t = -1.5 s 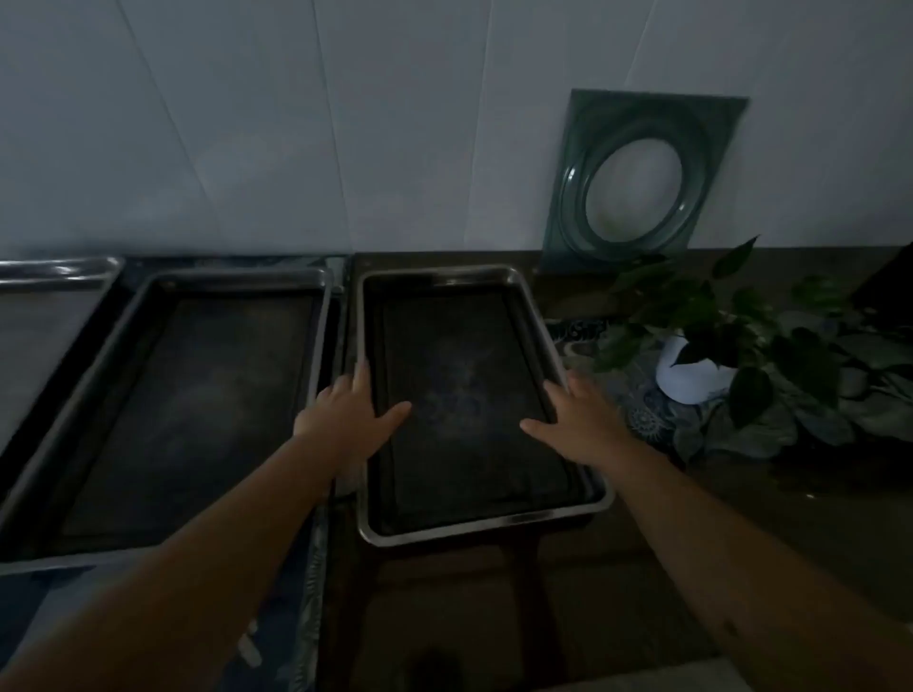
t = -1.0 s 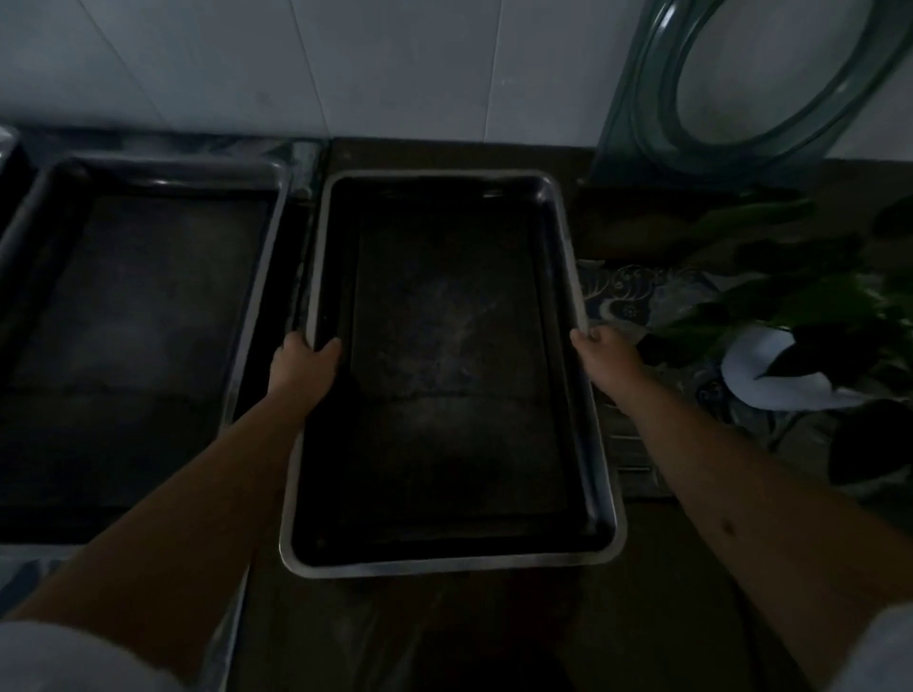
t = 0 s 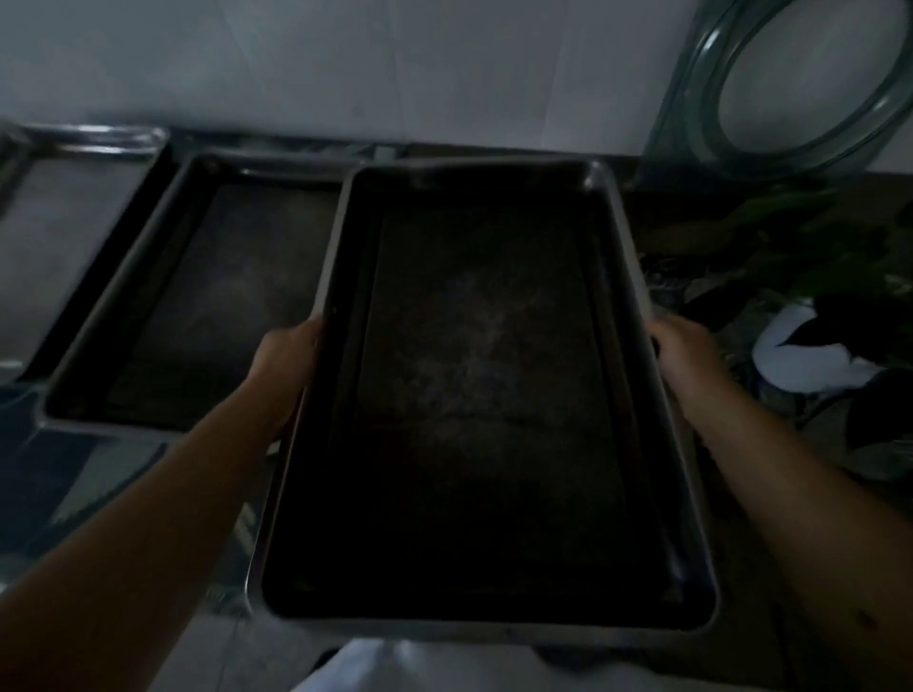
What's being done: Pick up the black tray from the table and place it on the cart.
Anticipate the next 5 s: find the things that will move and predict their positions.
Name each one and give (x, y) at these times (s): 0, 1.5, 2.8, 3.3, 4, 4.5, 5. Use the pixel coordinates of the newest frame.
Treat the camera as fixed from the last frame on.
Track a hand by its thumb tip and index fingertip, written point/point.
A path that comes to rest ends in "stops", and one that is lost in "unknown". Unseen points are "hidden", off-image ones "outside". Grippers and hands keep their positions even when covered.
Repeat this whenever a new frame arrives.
black metal tray: (481, 378) outside outside outside outside outside outside
left hand: (330, 319)/(341, 342) outside outside outside outside outside outside
right hand: (644, 320)/(633, 339) outside outside outside outside outside outside

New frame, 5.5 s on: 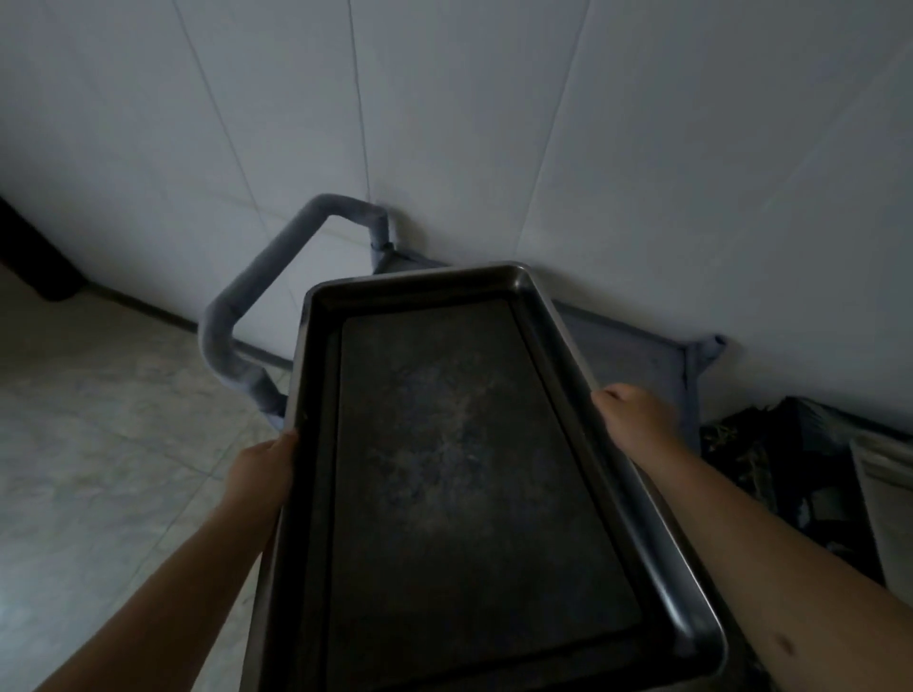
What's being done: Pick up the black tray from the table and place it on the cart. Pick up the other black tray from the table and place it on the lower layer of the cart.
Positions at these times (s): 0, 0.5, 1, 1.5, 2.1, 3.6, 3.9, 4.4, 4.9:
black metal tray: (454, 464) (468, 433) (479, 411) (526, 384) (536, 381) hidden hidden hidden hidden
left hand: (299, 427)/(299, 450) (336, 444)/(355, 460) (395, 463)/(415, 462) (463, 461)/(478, 464) (493, 445)/(466, 467) unknown
right hand: (595, 393)/(592, 413) (553, 341)/(554, 354) (556, 320)/(556, 322) (670, 410)/(667, 417) (674, 409)/(701, 402) unknown

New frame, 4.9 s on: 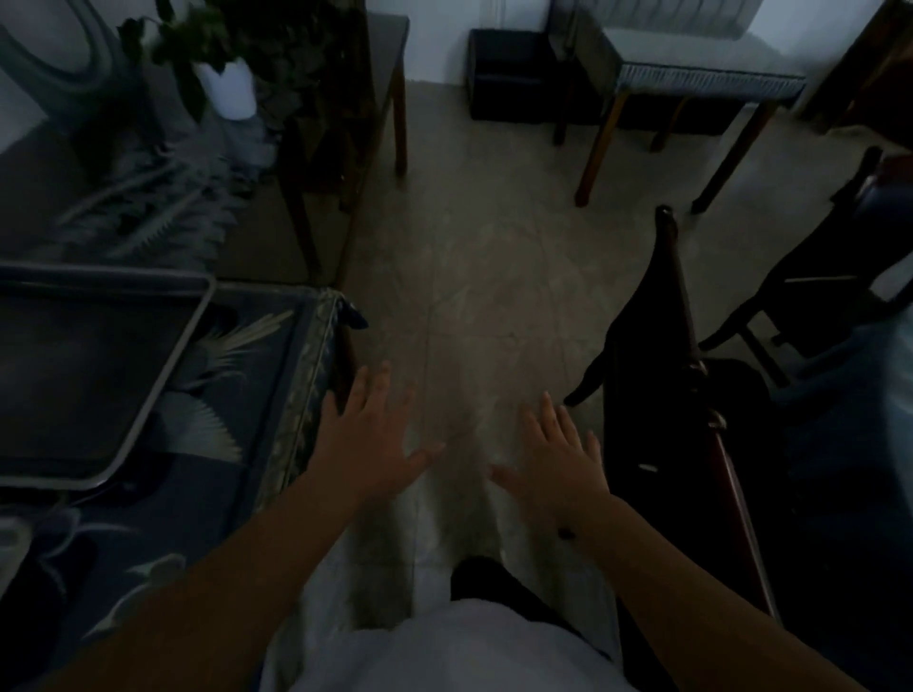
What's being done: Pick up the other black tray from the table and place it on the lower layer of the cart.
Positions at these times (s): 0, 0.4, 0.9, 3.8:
black metal tray: (71, 371) (71, 371) (71, 371) (179, 604)
left hand: (443, 438)/(411, 374) (359, 285)/(308, 264) (161, 358)/(97, 374) outside
right hand: (485, 461)/(526, 397) (420, 296)/(429, 250) (198, 334)/(167, 303) outside/(3, 433)

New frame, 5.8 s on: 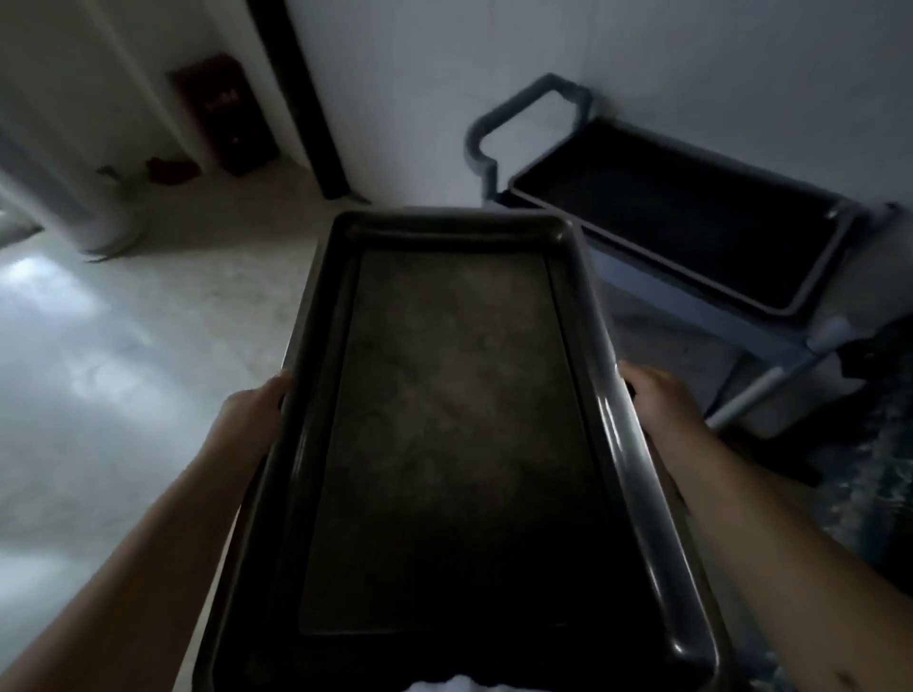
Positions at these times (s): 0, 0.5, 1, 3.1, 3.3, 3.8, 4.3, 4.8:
black metal tray: (456, 421) (480, 366) (519, 346) (550, 352) (557, 355) (559, 363) (568, 368) (573, 338)
right hand: (616, 368)/(607, 389) (597, 380)/(592, 383) (625, 397)/(612, 408) (632, 424)/(622, 424) (648, 428)/(646, 425) (677, 426)/(668, 430) (673, 434)/(672, 429) (674, 380)/(667, 387)

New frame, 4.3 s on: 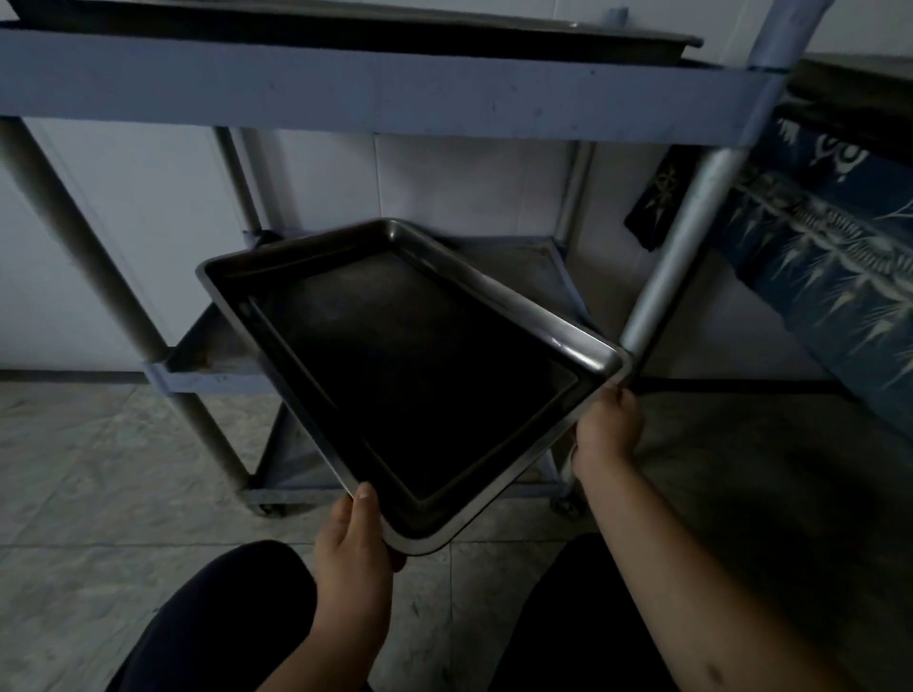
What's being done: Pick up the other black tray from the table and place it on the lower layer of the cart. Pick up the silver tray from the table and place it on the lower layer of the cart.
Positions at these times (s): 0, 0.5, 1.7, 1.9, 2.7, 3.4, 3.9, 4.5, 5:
black metal tray: (407, 364) (374, 315) (400, 284) (532, 229) stops
left hand: (359, 482)/(395, 494) (438, 415)/(456, 424) (447, 340)/(442, 335) (469, 374)/(445, 317) unknown
right hand: (610, 385)/(595, 383) (549, 315)/(540, 336) (494, 340)/(501, 334) (484, 348)/(502, 324) outside unknown

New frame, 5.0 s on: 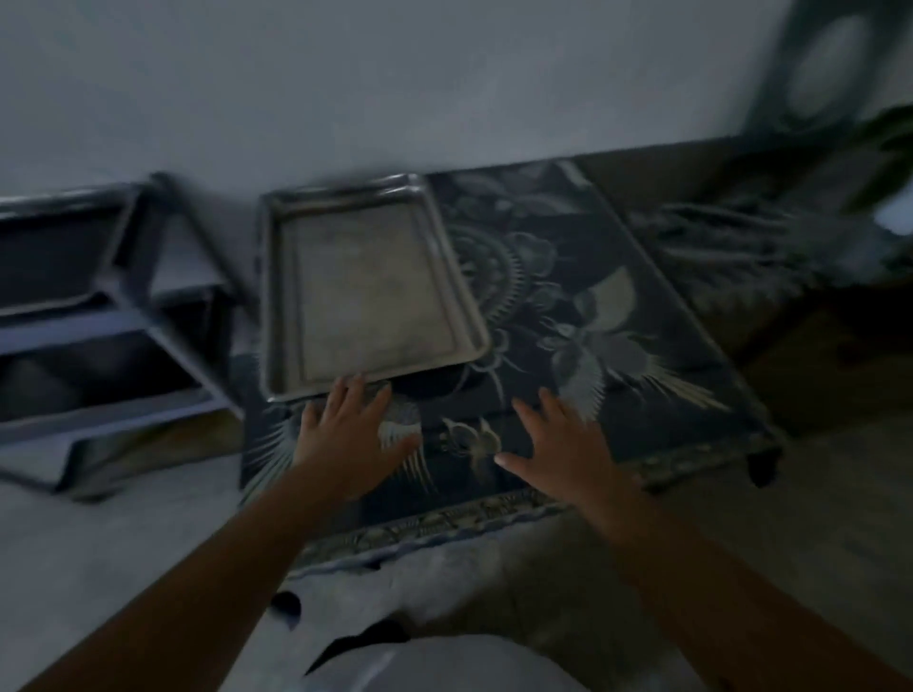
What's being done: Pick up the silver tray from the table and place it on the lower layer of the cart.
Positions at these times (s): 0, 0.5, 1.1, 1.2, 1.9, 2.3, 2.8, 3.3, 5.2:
silver metal tray: (365, 288) (365, 288) (366, 287) (368, 290) (380, 333) (394, 376) (371, 439) (285, 535) outside
left hand: (420, 433)/(385, 378) (361, 422)/(320, 388) (366, 383)/(347, 382) (363, 385)/(347, 405) (273, 343)/(278, 361) (267, 374)/(281, 405) (210, 477)/(238, 512) outside outside
right hand: (494, 451)/(516, 394) (428, 422)/(439, 366) (420, 375)/(445, 369) (425, 362)/(451, 375) (465, 292)/(469, 308) (478, 319)/(475, 339) (461, 362)/(468, 384) (352, 415)/(366, 432) outside

